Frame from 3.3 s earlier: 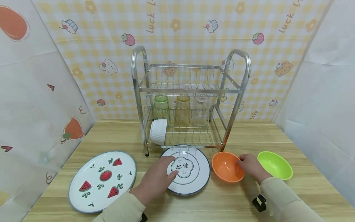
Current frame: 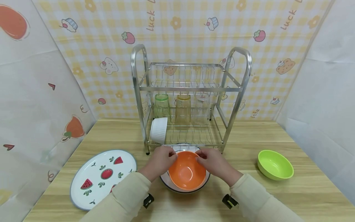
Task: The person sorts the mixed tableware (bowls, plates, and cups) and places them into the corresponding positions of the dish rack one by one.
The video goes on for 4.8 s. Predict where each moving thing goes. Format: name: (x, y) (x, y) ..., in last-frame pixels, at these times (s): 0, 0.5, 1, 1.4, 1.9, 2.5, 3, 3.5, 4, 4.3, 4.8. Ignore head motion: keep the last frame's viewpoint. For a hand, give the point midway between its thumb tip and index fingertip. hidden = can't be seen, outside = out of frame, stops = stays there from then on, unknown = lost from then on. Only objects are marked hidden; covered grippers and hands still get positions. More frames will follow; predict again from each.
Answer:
orange plastic bowl: (187, 171) (184, 168) (181, 165) (180, 163) (180, 161) (181, 159) (183, 156) (184, 153) (187, 147) (188, 143) (186, 136)
left hand: (175, 159) (172, 158) (168, 156) (166, 154) (166, 153) (165, 152) (167, 149) (170, 144) (161, 139) (153, 136) (141, 129)
right hand: (193, 160) (196, 155) (191, 163) (181, 174) (176, 182) (179, 179) (181, 176) (182, 173) (185, 164) (187, 159) (188, 145)

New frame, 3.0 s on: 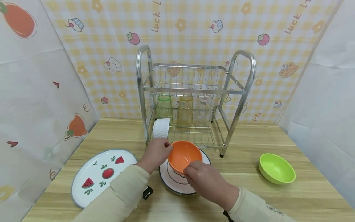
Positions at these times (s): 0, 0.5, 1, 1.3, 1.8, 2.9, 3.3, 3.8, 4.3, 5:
orange plastic bowl: (185, 157) (186, 154) (189, 148) (190, 144) (188, 137) (185, 129) (184, 128) (181, 129) (178, 131) (177, 131)
left hand: (169, 150) (172, 145) (163, 140) (155, 136) (144, 129) (142, 117) stops
right hand: (183, 177) (184, 174) (187, 165) (188, 160) (190, 146) (186, 129) (186, 128) (182, 128) (178, 129) (177, 130)

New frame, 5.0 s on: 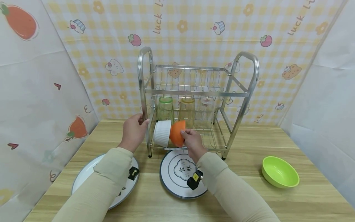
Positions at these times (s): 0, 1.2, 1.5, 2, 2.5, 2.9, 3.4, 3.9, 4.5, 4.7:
left hand: (145, 120) (146, 121) (145, 121) (145, 119) (143, 121) (141, 124) (146, 131) (155, 139) (166, 147) (169, 150)
right hand: (178, 132) (173, 136) (173, 137) (174, 138) (178, 137) (184, 137) (189, 140) (200, 145) (219, 148) (229, 148)

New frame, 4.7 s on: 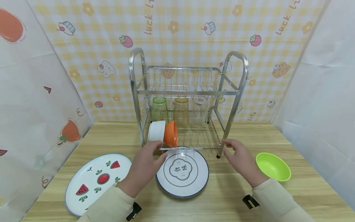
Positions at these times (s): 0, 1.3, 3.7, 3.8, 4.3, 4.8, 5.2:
lime green plastic bowl: (273, 167) (273, 167) (259, 166) (256, 165) (240, 167) (230, 167) (221, 169)
left hand: (163, 150) (171, 160) (169, 160) (169, 160) (169, 161) (173, 159) (175, 160)
right hand: (223, 146) (275, 156) (271, 161) (267, 160) (249, 160) (238, 159) (227, 158)

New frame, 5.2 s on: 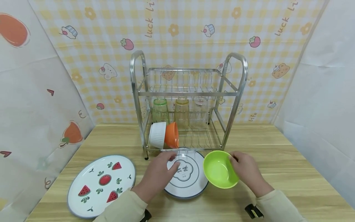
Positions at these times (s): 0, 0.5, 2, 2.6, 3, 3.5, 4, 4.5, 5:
lime green plastic bowl: (221, 170) (209, 170) (189, 170) (186, 167) (183, 162) (181, 157) (181, 155) (182, 153) (184, 152)
left hand: (176, 160) (179, 161) (177, 159) (173, 155) (170, 152) (167, 149) (166, 148) (166, 148) (168, 146)
right hand: (227, 159) (214, 157) (193, 156) (190, 153) (190, 151) (179, 163) (171, 173) (174, 174) (176, 173)

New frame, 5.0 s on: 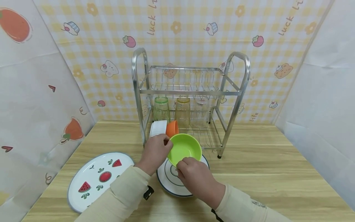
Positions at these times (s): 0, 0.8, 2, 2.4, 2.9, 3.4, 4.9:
lime green plastic bowl: (184, 150) (186, 148) (196, 134) (198, 131) (198, 129) (195, 130) (188, 133)
left hand: (168, 144) (170, 141) (152, 132) (139, 126) (137, 122) (140, 120) (140, 121)
right hand: (176, 172) (179, 169) (189, 152) (195, 144) (198, 139) (196, 135) (190, 133)

